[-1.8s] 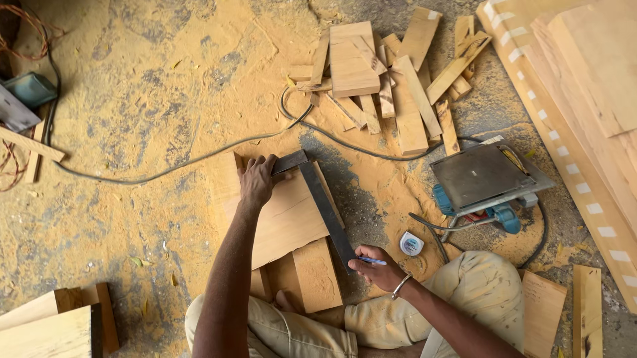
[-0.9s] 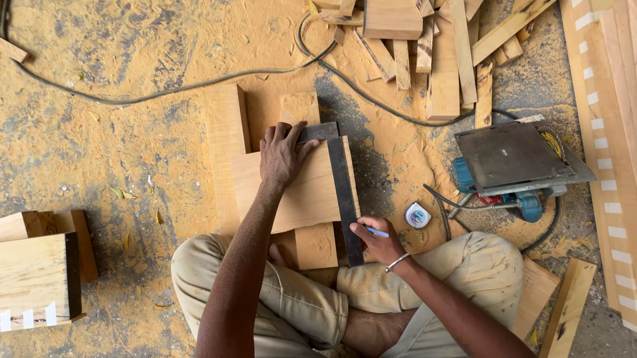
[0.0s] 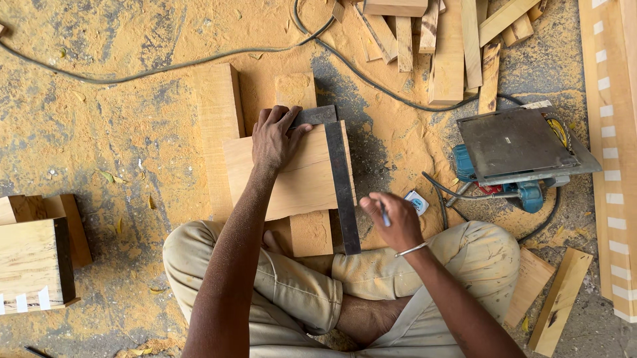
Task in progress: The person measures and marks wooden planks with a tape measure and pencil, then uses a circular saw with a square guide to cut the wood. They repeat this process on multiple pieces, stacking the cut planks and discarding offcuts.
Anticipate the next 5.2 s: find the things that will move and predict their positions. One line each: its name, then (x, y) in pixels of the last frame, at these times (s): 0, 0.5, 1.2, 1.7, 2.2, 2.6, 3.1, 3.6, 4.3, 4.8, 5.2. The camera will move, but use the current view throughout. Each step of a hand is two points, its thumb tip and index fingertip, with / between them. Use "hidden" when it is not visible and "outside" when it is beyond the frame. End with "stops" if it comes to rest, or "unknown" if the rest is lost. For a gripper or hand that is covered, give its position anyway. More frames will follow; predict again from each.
black metal try square: (338, 169) (339, 173) (341, 170) (342, 170) (342, 169) (343, 167) (339, 169) (340, 161) (343, 145) (336, 152) (340, 155)
blue pen: (383, 214) (361, 142) (369, 180) (379, 201) (364, 152) (381, 101) (385, 225) stops
short wide wooden board: (290, 173) (290, 178) (291, 174) (293, 173) (293, 173) (294, 173) (294, 174) (292, 165) (300, 154) (296, 161) (297, 162)
left hand: (312, 125)/(296, 108) (312, 129)/(297, 112) (314, 127)/(299, 110) (315, 125)/(299, 109) (314, 126)/(298, 109) (315, 125)/(299, 108) (312, 127)/(295, 111) (318, 118)/(297, 104) (305, 102)/(292, 95) (308, 111)/(288, 101) (311, 110)/(286, 110)
right hand: (365, 201)/(371, 208) (355, 138)/(354, 132) (359, 177)/(359, 180) (369, 202)/(371, 205) (358, 150)/(356, 158) (369, 100)/(365, 99) (369, 213)/(381, 192) (350, 146)/(353, 164) (612, 237)/(567, 225) (563, 209)/(517, 189) (556, 198)/(547, 189)

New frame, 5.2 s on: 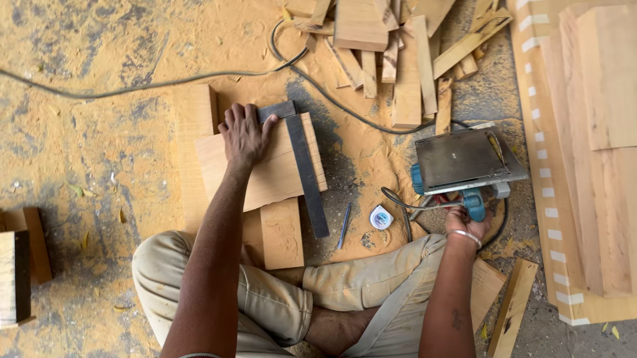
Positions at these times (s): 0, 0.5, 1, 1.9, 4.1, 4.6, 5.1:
black metal try square: (304, 159) (309, 154) (309, 151) (312, 148) hidden hidden (312, 145)
teal circular saw: (465, 169) (417, 193) (359, 199) (343, 199) (332, 197) (330, 194) (337, 194)
short wide wooden board: (262, 164) (267, 159) (268, 157) (274, 156) hidden hidden (276, 156)
right hand: (489, 204)/(481, 197) (426, 208)/(429, 209) (373, 225)/(381, 224) (367, 216)/(372, 219) (356, 206)/(360, 209) (354, 204)/(358, 204) (364, 203)/(367, 205)

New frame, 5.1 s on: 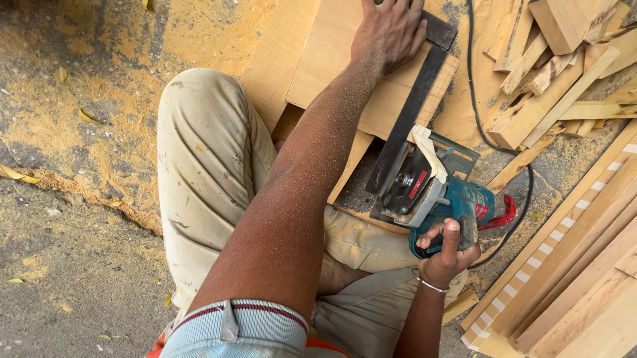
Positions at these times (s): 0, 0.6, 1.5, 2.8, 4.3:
black metal try square: (414, 101) (413, 101) (414, 101) (409, 98) (388, 95)
teal circular saw: (433, 191) (438, 178) (446, 160) (464, 116) (516, 157)
short wide wooden board: (366, 72) (367, 73) (362, 66) (356, 61) (347, 61)
left hand: (422, 21)/outside (423, 20)/outside (424, 20)/(406, 1) (423, 16)/(406, 0) (420, 12)/outside
right hand: (454, 222)/(447, 221) (457, 205)/(453, 204) (470, 183)/(467, 181) (493, 132)/(489, 135) (545, 199)/(526, 191)

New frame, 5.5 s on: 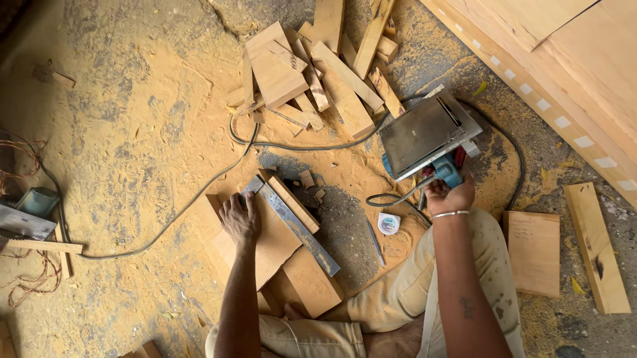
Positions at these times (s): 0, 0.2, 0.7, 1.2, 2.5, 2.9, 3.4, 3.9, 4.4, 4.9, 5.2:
black metal try square: (289, 219) (291, 217) (307, 235) (317, 221) (366, 201) (355, 200) stops
short wide wooden board: (261, 239) (260, 238) (273, 247) (277, 253) (292, 278) (300, 275) (299, 280) (292, 282) (296, 281) (272, 248) (254, 234)
left hand: (252, 193)/(243, 198) (253, 193)/(242, 197) (272, 204)/(263, 204) (256, 228)/(243, 245) (268, 326)/(228, 326) (263, 321)/(234, 324) (262, 326)/(234, 333) (267, 326)/(238, 326) (262, 349)/(253, 320) (256, 327)/(238, 325) (235, 337)/(245, 319)
right hand: (470, 174)/(450, 170) (414, 190)/(416, 198) (316, 271)/(338, 255) (328, 259)/(335, 268) (366, 256)/(389, 261) (335, 291)/(337, 239) (327, 345)/(319, 295) (332, 318)/(333, 265) (345, 305)/(342, 258) (341, 265)/(346, 255) (335, 283)/(324, 267)

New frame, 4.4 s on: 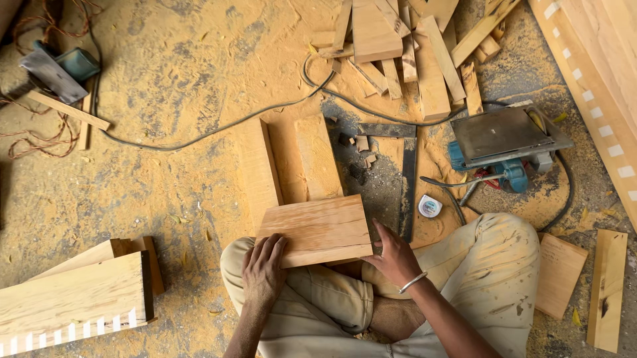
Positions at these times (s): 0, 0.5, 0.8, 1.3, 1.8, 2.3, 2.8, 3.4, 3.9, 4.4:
short wide wooden board: (314, 232) (305, 197) (296, 177) (303, 190) (238, 161) (241, 64) (251, 51) stops
long plank with white tape strips: (72, 303) (72, 303) (72, 303) (72, 303) (72, 303) (72, 303) (72, 303) (51, 335) (47, 340) (102, 344)
left hand: (279, 262)/(283, 234) (286, 238)/(270, 231) (275, 232)/(281, 226) (282, 243)/(287, 234) (217, 187)/(225, 190) (221, 76)/(226, 84) (203, 150)/(205, 149) (138, 326)/(153, 323) (129, 346)/(149, 335) outside/(199, 356)
right hand: (364, 257)/(376, 216) (374, 221)/(376, 219) (373, 225)/(362, 214) (370, 228)/(371, 227) (315, 238)/(323, 210) (307, 228)/(321, 194) (306, 231)/(316, 197) (294, 224)/(300, 195) (294, 225)/(303, 200) (260, 224)/(278, 205)

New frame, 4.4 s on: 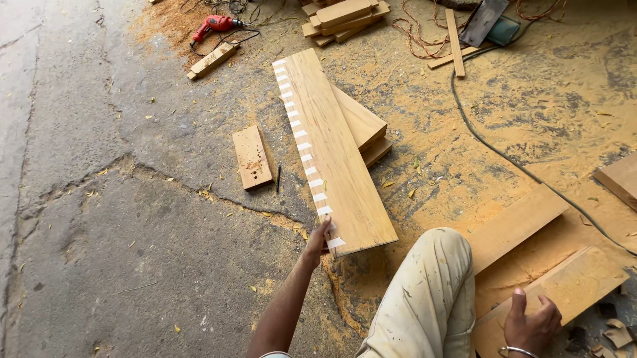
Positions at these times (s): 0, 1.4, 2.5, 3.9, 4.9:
long plank with white tape strips: (328, 147) (253, 189) (274, 196) (274, 196) hidden
medium rectangular wooden plank: (356, 117) (356, 117) (333, 97) (347, 147) (578, 319)
left hand: (327, 218)/(334, 227) (246, 229)/(239, 245) (346, 150)/(335, 144) (330, 160)/(327, 165) (566, 222)/(554, 227)
right hand: (516, 284)/(539, 296) (411, 307)/(419, 293) (431, 315)/(438, 308) (453, 331)/(459, 325) outside

